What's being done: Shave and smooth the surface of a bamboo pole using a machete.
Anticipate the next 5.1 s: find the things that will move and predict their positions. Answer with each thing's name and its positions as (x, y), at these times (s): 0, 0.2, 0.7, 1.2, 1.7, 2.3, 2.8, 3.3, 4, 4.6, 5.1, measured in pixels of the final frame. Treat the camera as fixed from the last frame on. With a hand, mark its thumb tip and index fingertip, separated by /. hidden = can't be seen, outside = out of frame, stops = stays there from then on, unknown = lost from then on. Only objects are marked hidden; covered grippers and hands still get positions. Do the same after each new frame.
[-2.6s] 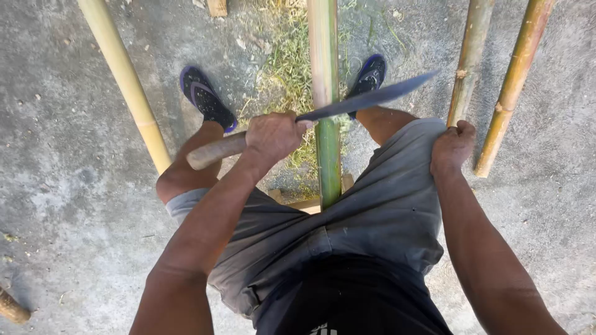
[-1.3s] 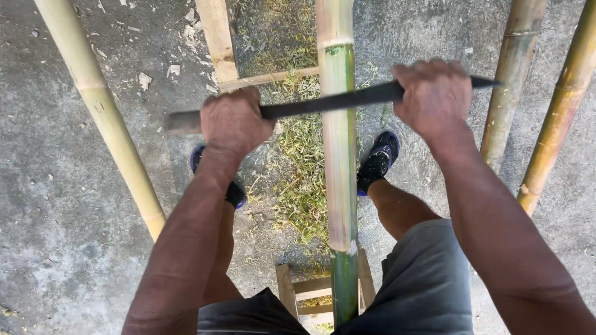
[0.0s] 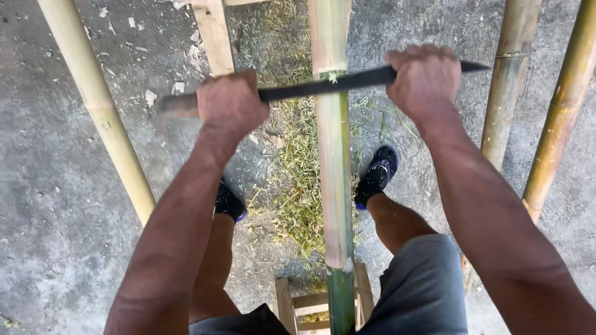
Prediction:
machete with wooden handle: (324, 87) (320, 88) (317, 57) (311, 100) (304, 86) (308, 81) (316, 100) (326, 141) (323, 81) (338, 101) (338, 90)
left hand: (257, 92)/(249, 95) (262, 88)/(246, 92) (255, 58)/(244, 61) (258, 105)/(247, 99) (257, 89)/(243, 89) (254, 88)/(240, 84) (262, 102)/(249, 101) (265, 145)/(255, 148) (259, 89)/(251, 96) (263, 107)/(260, 111) (263, 96)/(260, 98)
right hand: (395, 66)/(394, 60) (390, 83)/(396, 75) (393, 40)/(392, 24) (389, 69)/(388, 69) (388, 76)/(387, 64) (394, 68)/(390, 64) (395, 80)/(394, 75) (396, 117)/(401, 106) (399, 57)/(404, 48) (408, 80)/(410, 73) (406, 58)/(414, 65)

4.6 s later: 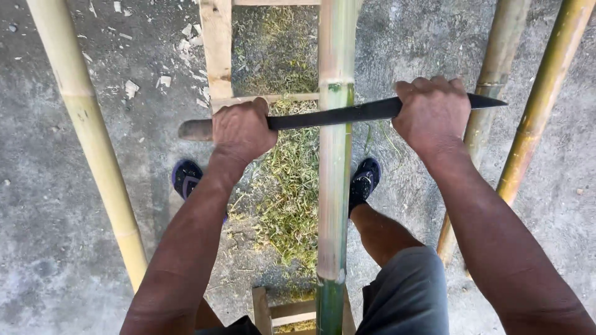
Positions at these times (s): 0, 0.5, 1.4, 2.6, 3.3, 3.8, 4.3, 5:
machete with wooden handle: (337, 115) (337, 105) (340, 98) (340, 103) (344, 91) (322, 106) (326, 72) (325, 80)
left hand: (262, 116)/(259, 119) (263, 105)/(259, 106) (261, 105)/(261, 105) (272, 104)/(261, 105) (270, 101)/(266, 97) (270, 104)/(260, 100) (274, 87)/(267, 75) (298, 90)/(265, 100)
right hand: (403, 101)/(405, 95) (403, 80)/(410, 88) (409, 75)/(404, 77) (410, 85)/(408, 76) (409, 78)/(406, 67) (409, 96)/(407, 85) (401, 73)/(405, 51) (380, 85)/(388, 75)

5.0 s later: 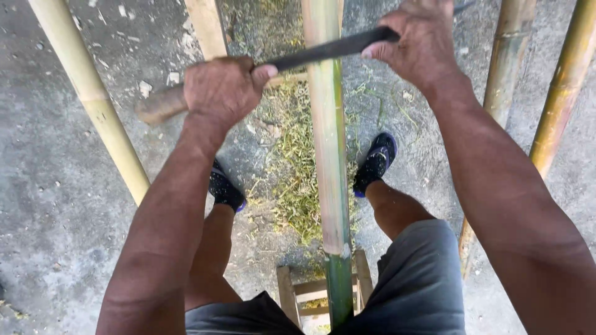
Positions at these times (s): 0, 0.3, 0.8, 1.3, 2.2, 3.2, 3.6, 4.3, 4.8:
machete with wooden handle: (307, 56) (307, 67) (310, 155) (313, 122) (316, 72) (327, 85) (322, 64) (326, 60) (328, 70)
left hand: (276, 69)/(248, 83) (276, 75)/(246, 89) (277, 156)/(253, 169) (271, 139)/(249, 151) (265, 101)/(250, 114) (267, 99)/(257, 101) (262, 93)/(258, 89) (265, 84)/(259, 84) (269, 86)/(259, 79)
right hand: (366, 55)/(375, 44) (368, 54)/(372, 41) (364, 160)/(377, 138) (360, 124)/(372, 100) (363, 66)/(365, 52) (374, 77)/(397, 41) (377, 50)/(398, 22) (378, 48)/(403, 23) (380, 61)/(404, 34)

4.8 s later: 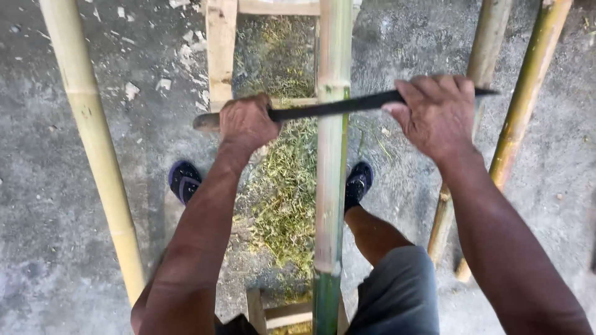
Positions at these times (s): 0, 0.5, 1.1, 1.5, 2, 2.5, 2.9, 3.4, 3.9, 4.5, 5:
machete with wooden handle: (333, 108) (336, 117) (337, 107) (342, 113) (330, 105) (334, 111) (329, 98) (335, 119) (331, 84) (334, 93) (329, 79)
left hand: (275, 114)/(265, 107) (276, 123)/(269, 116) (276, 119)/(267, 112) (284, 131)/(276, 124) (274, 127)/(265, 118) (281, 129)/(273, 119) (273, 117)/(263, 113) (280, 142)/(277, 135) (272, 123)/(269, 118) (283, 131)/(274, 112) (287, 101)/(263, 112)
right hand: (384, 108)/(404, 87) (384, 115)/(402, 90) (389, 104)/(410, 80) (387, 112)/(404, 83) (373, 100)/(391, 74) (372, 110)/(387, 77) (375, 93)/(393, 71) (372, 119)/(389, 88) (376, 75)/(395, 52) (396, 81)/(404, 72) (382, 82)/(392, 80)

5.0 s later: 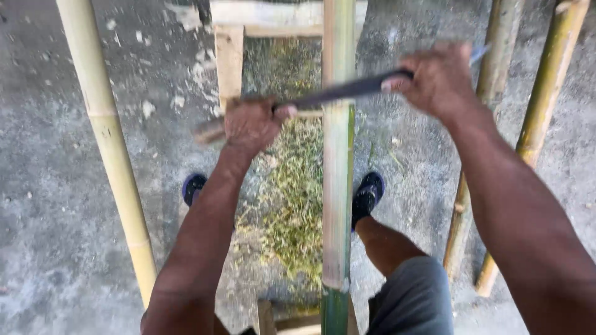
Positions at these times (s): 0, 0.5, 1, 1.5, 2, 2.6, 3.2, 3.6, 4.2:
machete with wooden handle: (335, 92) (335, 96) (336, 93) (331, 90) (335, 97) (338, 162) (230, 216) (254, 202) (272, 208)
partly shaved green bamboo pole: (338, 169) (338, 169) (338, 169) (338, 169) (338, 169) (338, 169) (340, 184) (345, 177) (348, 191)
left hand: (296, 115)/(273, 126) (298, 123)/(279, 135) (299, 122)/(284, 129) (296, 123)/(286, 134) (298, 129)/(284, 139) (287, 183)/(277, 187) (244, 261)/(253, 277) (242, 257)/(256, 273) (277, 257)/(277, 266)
right hand: (386, 92)/(396, 90) (381, 91)/(392, 89) (380, 83)/(393, 77) (371, 76)/(380, 69) (373, 93)/(385, 85) (365, 161)/(388, 160) (329, 125)/(364, 100) (334, 84)/(377, 64) (330, 243)/(352, 222)

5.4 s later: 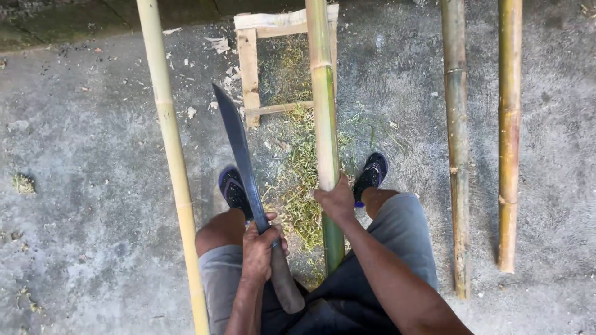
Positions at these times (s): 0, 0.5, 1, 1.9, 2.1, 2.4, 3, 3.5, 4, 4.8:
machete with wooden handle: (254, 200) (265, 200) (281, 183) (314, 114) (313, 81) (311, 90) (307, 88) (301, 93) (294, 88) (321, 88)
left hand: (281, 227)/(276, 215) (283, 225)/(282, 215) (290, 215)/(287, 198) (302, 116)/(279, 128) (300, 90)/(283, 103) (297, 103)/(275, 113) (296, 99)/(274, 107) (305, 99)/(274, 114) (303, 93)/(276, 105) (308, 95)/(288, 113)
right hand: (315, 193)/(338, 173) (323, 205)/(339, 186) (316, 197)/(337, 175) (317, 171)/(337, 153) (318, 173)/(337, 154) (315, 173)/(335, 155) (316, 174)/(334, 155) (318, 174)/(337, 154) (318, 176)/(335, 158) (319, 174)/(341, 159)

